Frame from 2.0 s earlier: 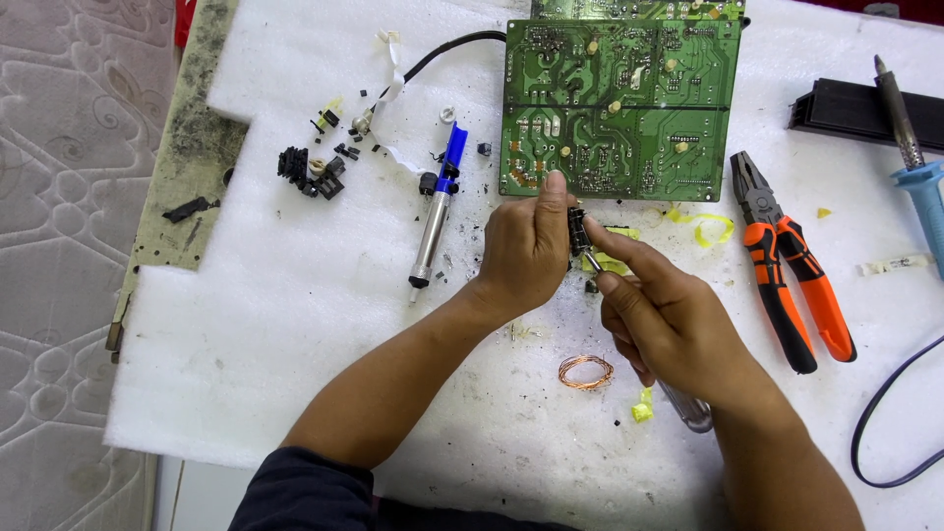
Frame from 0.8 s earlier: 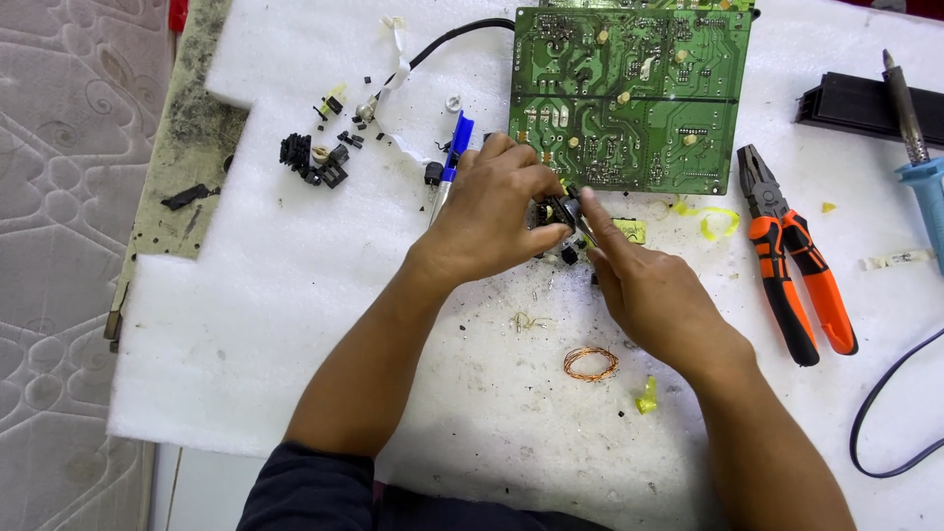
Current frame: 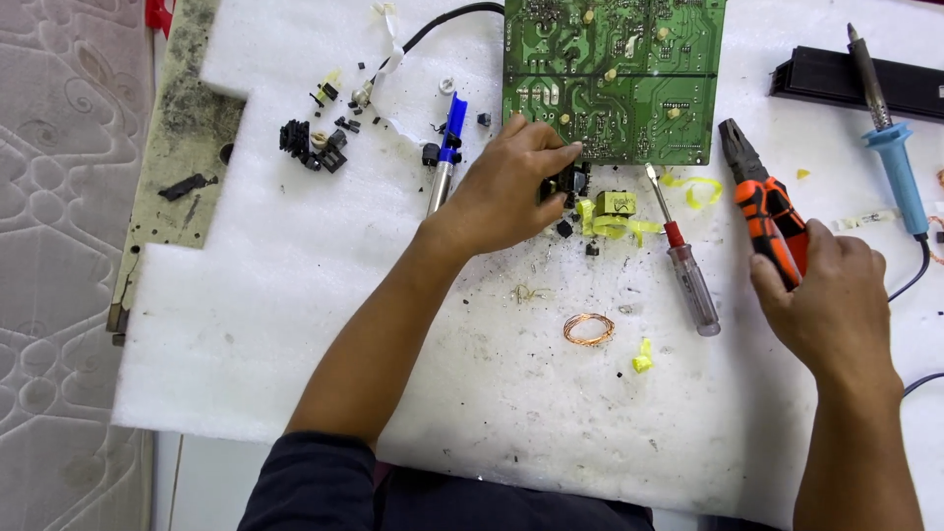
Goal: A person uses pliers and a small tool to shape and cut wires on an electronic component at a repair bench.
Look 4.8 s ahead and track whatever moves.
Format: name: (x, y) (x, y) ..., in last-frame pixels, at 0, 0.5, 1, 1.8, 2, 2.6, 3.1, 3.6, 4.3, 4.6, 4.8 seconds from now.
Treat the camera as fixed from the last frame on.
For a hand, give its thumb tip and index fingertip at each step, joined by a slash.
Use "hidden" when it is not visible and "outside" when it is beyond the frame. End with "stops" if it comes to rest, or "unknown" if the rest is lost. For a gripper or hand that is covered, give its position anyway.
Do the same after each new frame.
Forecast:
orange and black pliers: (767, 211) (607, 250) (598, 254) (753, 205) (753, 215) (753, 206) stops
small black transformer bobbin: (565, 180) (554, 175) (552, 176) (547, 139) (557, 145) (655, 186) (696, 166) (644, 201) (668, 233) (675, 232) (677, 233)
coil of copper wire: (588, 329) (588, 329) (588, 329) (588, 329) (588, 329) (588, 329) (620, 298) (553, 187) (612, 227) (617, 229) (605, 240)
left hand: (567, 202)/(576, 143) (560, 194)/(559, 147) (561, 193)/(556, 145) (533, 145)/(546, 140) (535, 137)/(559, 152) (629, 271)/(606, 231) (623, 315)/(636, 288) (563, 189)/(586, 165) (603, 221)/(629, 244) (605, 231)/(628, 229) (607, 222)/(616, 254)
right hand: (763, 259)/(806, 233) (652, 309)/(630, 279) (637, 314)/(624, 279) (748, 267)/(777, 238) (742, 268)/(779, 242) (645, 191)/(645, 163) (700, 162)/(707, 144) (641, 211)/(654, 176) (621, 225)/(627, 210) (627, 230)/(629, 211) (629, 232)/(630, 214)

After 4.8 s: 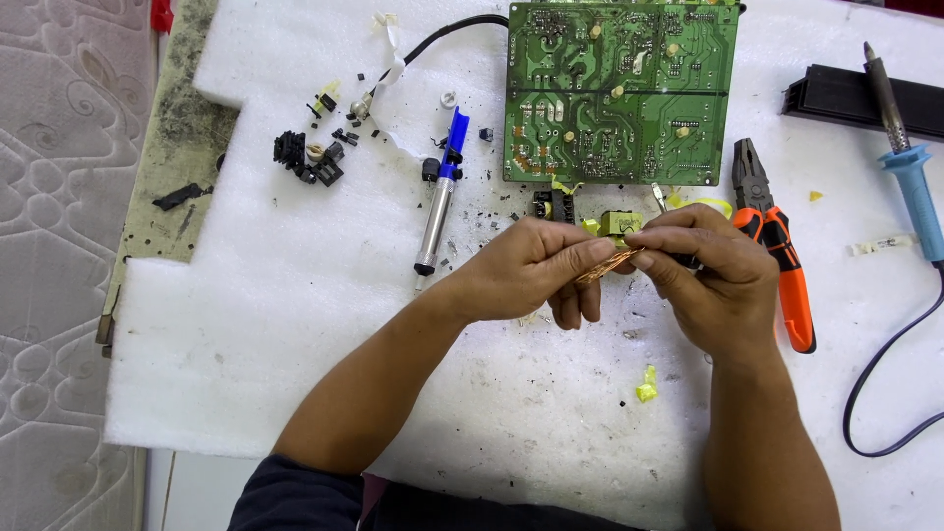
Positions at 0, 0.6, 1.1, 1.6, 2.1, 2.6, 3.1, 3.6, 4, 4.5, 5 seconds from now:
orange and black pliers: (765, 233) (765, 233) (765, 233) (765, 233) (765, 233) (765, 233) (765, 233) (765, 233) (765, 233) (796, 228) (594, 238)
small black transformer bobbin: (683, 260) (683, 266) (624, 240) (581, 245) (577, 238) (582, 225) (574, 223) (568, 216) (577, 170) (546, 159) (548, 148)
coil of copper wire: (606, 265) (608, 280) (575, 251) (557, 256) (556, 258) (555, 245) (555, 245) (557, 243) (565, 206) (540, 194) hidden
left hand: (609, 249)/(618, 280) (620, 283)/(639, 288) (577, 194)/(626, 222) (560, 181)/(618, 191) (567, 179)/(614, 183) (552, 177)/(599, 175) (558, 174)/(612, 170) (549, 168)/(606, 175) (573, 127)/(607, 129) (543, 126)/(566, 109) (538, 111)/(558, 90)
right hand: (632, 257)/(633, 237) (633, 275)/(629, 253) (612, 248)/(599, 196) (566, 267)/(571, 216) (574, 264)/(635, 155) (578, 247)/(642, 149) (593, 246)/(635, 161) (590, 232)/(584, 163) (667, 226)/(747, 141) (794, 297)/(790, 273) (632, 318)/(621, 293)

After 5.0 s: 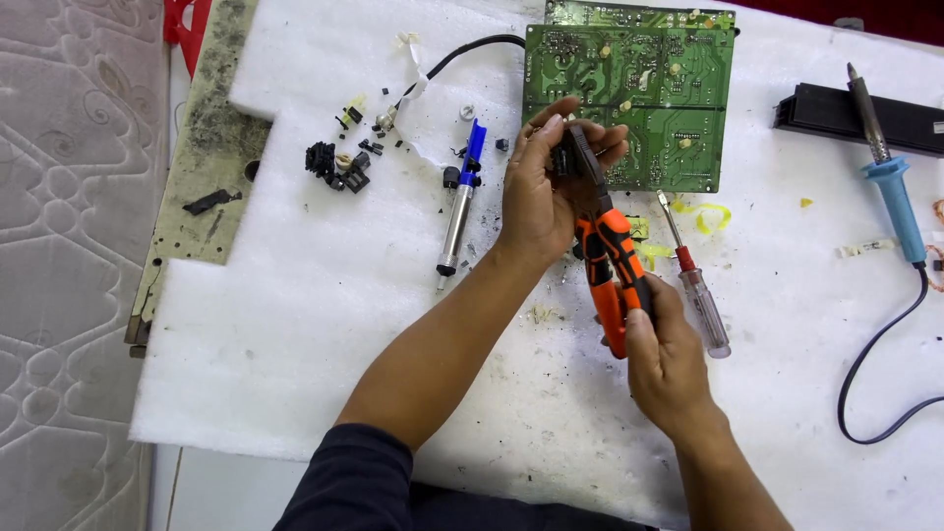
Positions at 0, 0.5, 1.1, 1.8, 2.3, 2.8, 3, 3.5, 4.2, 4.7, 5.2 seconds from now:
orange and black pliers: (606, 239) (594, 233) (657, 227) (593, 231) (745, 237) (613, 227) (615, 227) (617, 219) (626, 227) (622, 231) (733, 259)
small black transformer bobbin: (563, 156) (551, 163) (560, 143) (544, 150) (540, 145) (547, 155) (543, 162) (547, 157) (558, 168) (550, 178) (550, 170)
coil of copper wire: hidden hidden (560, 177) (547, 175) (539, 174) hidden hidden hidden hidden hidden hidden
left hand: (555, 123)/(573, 105) (544, 118)/(580, 107) (540, 109)/(570, 96) (530, 104)/(553, 106) (522, 106)/(549, 108) (539, 130)/(583, 101) (541, 105)/(565, 121) (537, 101)/(577, 128) (567, 122)/(594, 89) (513, 114)/(561, 142) (502, 124)/(577, 138)
right hand: (642, 313)/(630, 290) (622, 301)/(633, 263) (660, 308)/(681, 269) (629, 297)/(642, 257) (754, 343)/(772, 296) (662, 296)/(669, 250) (668, 290)/(668, 248) (665, 279)/(669, 241) (695, 284)/(680, 254) (671, 297)/(680, 259) (712, 323)/(715, 290)

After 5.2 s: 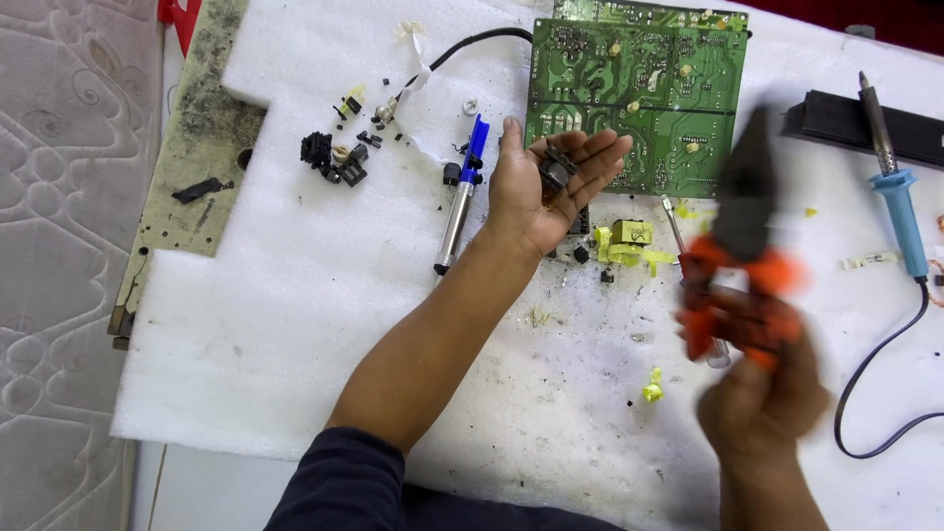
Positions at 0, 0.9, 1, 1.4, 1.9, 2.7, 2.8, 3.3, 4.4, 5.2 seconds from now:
orange and black pliers: (740, 271) (732, 288) (733, 285) (627, 229) (616, 241) (631, 234) (614, 236) (632, 231) (689, 286) (652, 291)
small black transformer bobbin: (555, 170) (544, 170) (543, 160) (561, 165) (553, 177) (567, 160) (553, 173) (563, 168) (591, 160) (613, 176)
coil of copper wire: hidden hidden (539, 187) (557, 188) (551, 201) (553, 201) (553, 201) (561, 194) (599, 188) hidden
left hand: (507, 120)/(584, 138) (501, 127)/(552, 141) (507, 126)/(566, 137) (548, 133)/(586, 139) (550, 143)/(596, 132) (563, 124)/(620, 116) (555, 134)/(608, 126) (560, 135)/(610, 122) (576, 115)/(637, 160) (640, 160)/(635, 197)
right hand: (715, 336)/(720, 302) (733, 368)/(759, 307) (713, 353)/(740, 298) (635, 311)/(678, 257) (639, 306)/(663, 274) (642, 301)/(667, 259) (641, 301)/(669, 262) (657, 295)/(689, 258) (746, 363)/(722, 321) (695, 373)/(670, 315)

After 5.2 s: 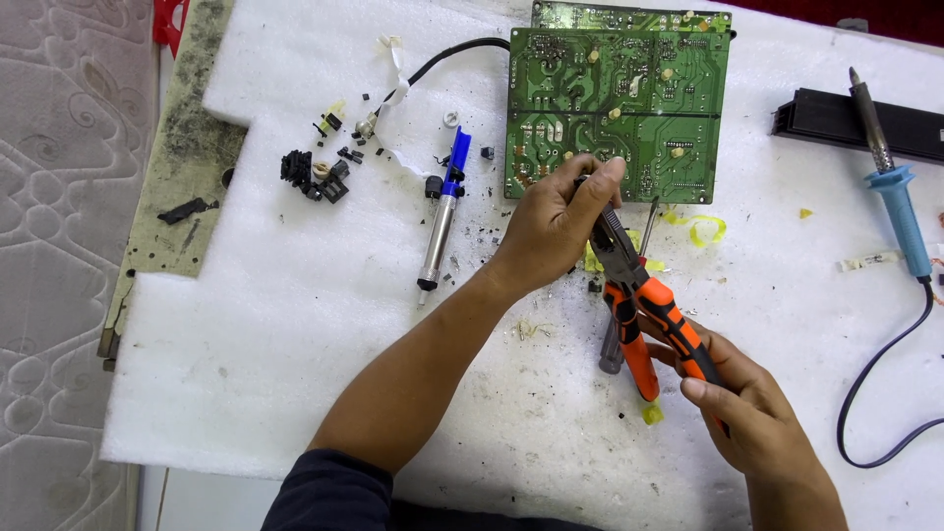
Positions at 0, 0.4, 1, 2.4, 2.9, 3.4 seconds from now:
orange and black pliers: (640, 299) (647, 318) (630, 328) (649, 340) (677, 377) (663, 347)
small black transformer bobbin: (588, 187) (601, 197) (601, 208) (599, 218) hidden hidden
left hand: (613, 171)/(613, 207) (620, 175)/(628, 216) (589, 165)/(610, 217) (579, 172)/(602, 205) (640, 228)/(598, 273) (628, 205)/(652, 218)
right hand: (686, 384)/(660, 324) (689, 389)/(655, 337) (651, 405)/(630, 353) (684, 413)/(653, 377) (733, 439)/(679, 405) (692, 415)/(657, 370)

